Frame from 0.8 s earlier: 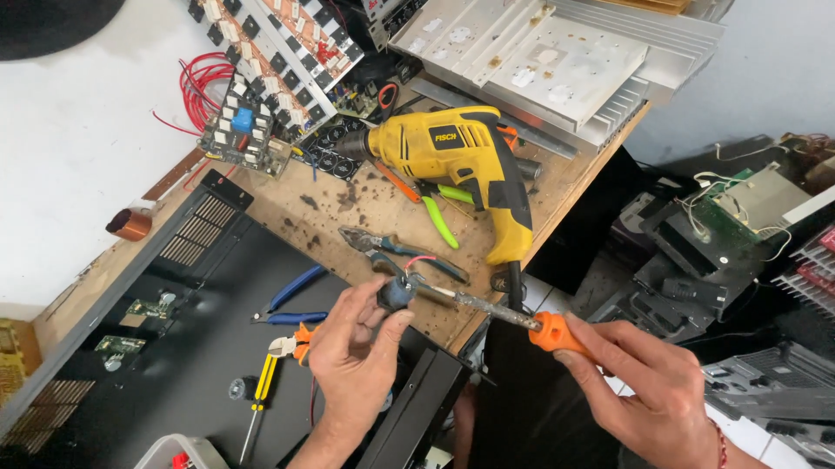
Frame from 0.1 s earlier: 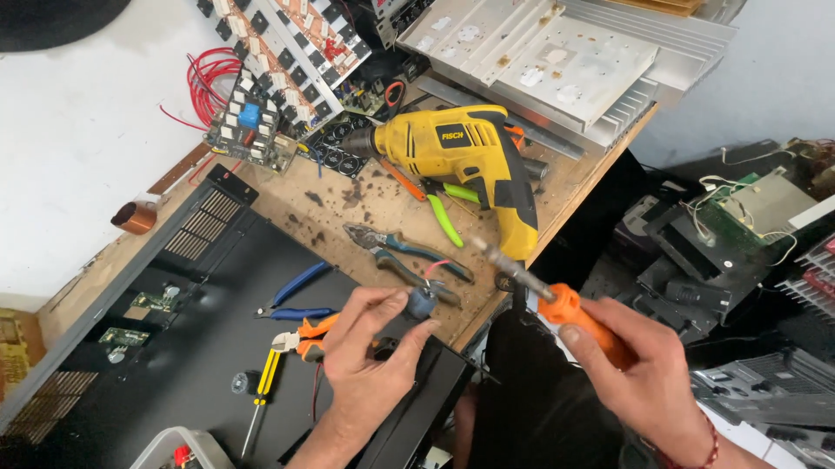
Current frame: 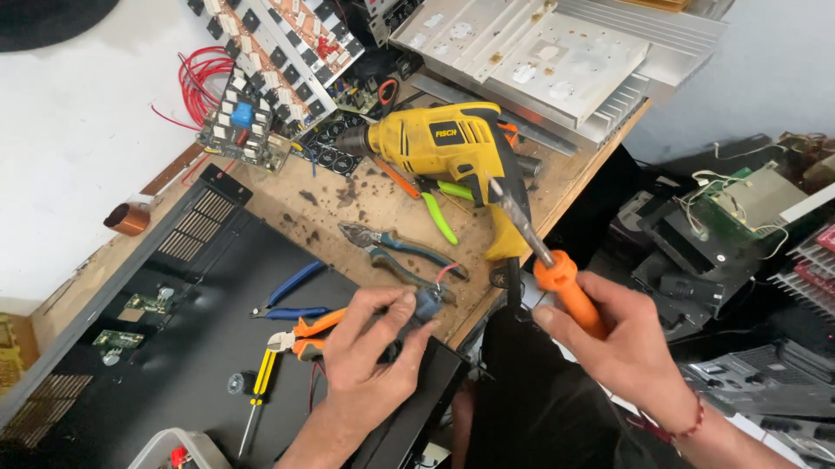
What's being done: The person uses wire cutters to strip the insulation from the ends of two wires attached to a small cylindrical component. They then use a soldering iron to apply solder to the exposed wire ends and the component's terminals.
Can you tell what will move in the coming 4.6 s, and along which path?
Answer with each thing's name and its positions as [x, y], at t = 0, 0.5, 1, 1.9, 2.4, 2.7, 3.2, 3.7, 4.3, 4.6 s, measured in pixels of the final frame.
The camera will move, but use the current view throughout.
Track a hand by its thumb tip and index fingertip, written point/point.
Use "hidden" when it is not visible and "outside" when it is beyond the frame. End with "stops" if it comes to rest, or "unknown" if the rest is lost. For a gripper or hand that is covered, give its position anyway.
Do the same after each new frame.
orange-handled soldering iron: [552, 266] [515, 234] [595, 178] [633, 206] [563, 328] [552, 361] [548, 355] [544, 351] [541, 345] [542, 344]
small dark cylindrical component: [427, 304] [446, 314] [409, 300] [434, 310] [429, 310] stops
short red wire piece: [446, 268] [492, 243] [528, 223] [595, 236] hidden hidden hidden hidden hidden hidden
left hand: [432, 321]/[415, 308] [441, 328]/[430, 320] [418, 324]/[400, 290] [440, 332]/[423, 298] [433, 325]/[420, 288] [437, 331]/[421, 295] [434, 335]/[410, 322] [440, 334]/[411, 318] [434, 338]/[408, 309] [435, 336]/[411, 309]
right hand: [540, 310]/[545, 299] [485, 294]/[489, 307] [546, 225]/[554, 234] [621, 243]/[635, 233] [585, 343]/[583, 307] [575, 375]/[572, 339] [572, 370]/[571, 340] [563, 369]/[563, 336] [555, 363]/[563, 335] [557, 360]/[566, 335]

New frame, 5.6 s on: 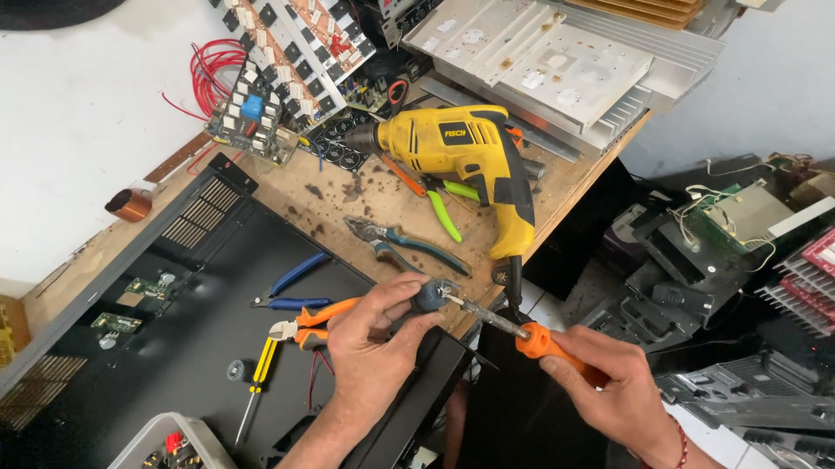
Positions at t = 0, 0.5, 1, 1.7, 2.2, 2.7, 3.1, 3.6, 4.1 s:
orange-handled soldering iron: [530, 337] [538, 326] [535, 332] [533, 338] [543, 315] [617, 282] [602, 298] [548, 352] [538, 357]
left hand: [438, 317]/[419, 294] [436, 313]/[421, 285] [440, 315]/[422, 287] [437, 316]/[420, 289] [438, 315]/[420, 292] [423, 308]/[414, 279] [428, 312]/[425, 285] stops
right hand: [543, 361]/[536, 331] [545, 343]/[552, 321] [542, 353]/[551, 330] [546, 362]/[541, 331] [557, 342]/[567, 317] [619, 311]/[628, 290] [606, 326]/[620, 300] [556, 368]/[564, 338] [550, 375]/[556, 346]

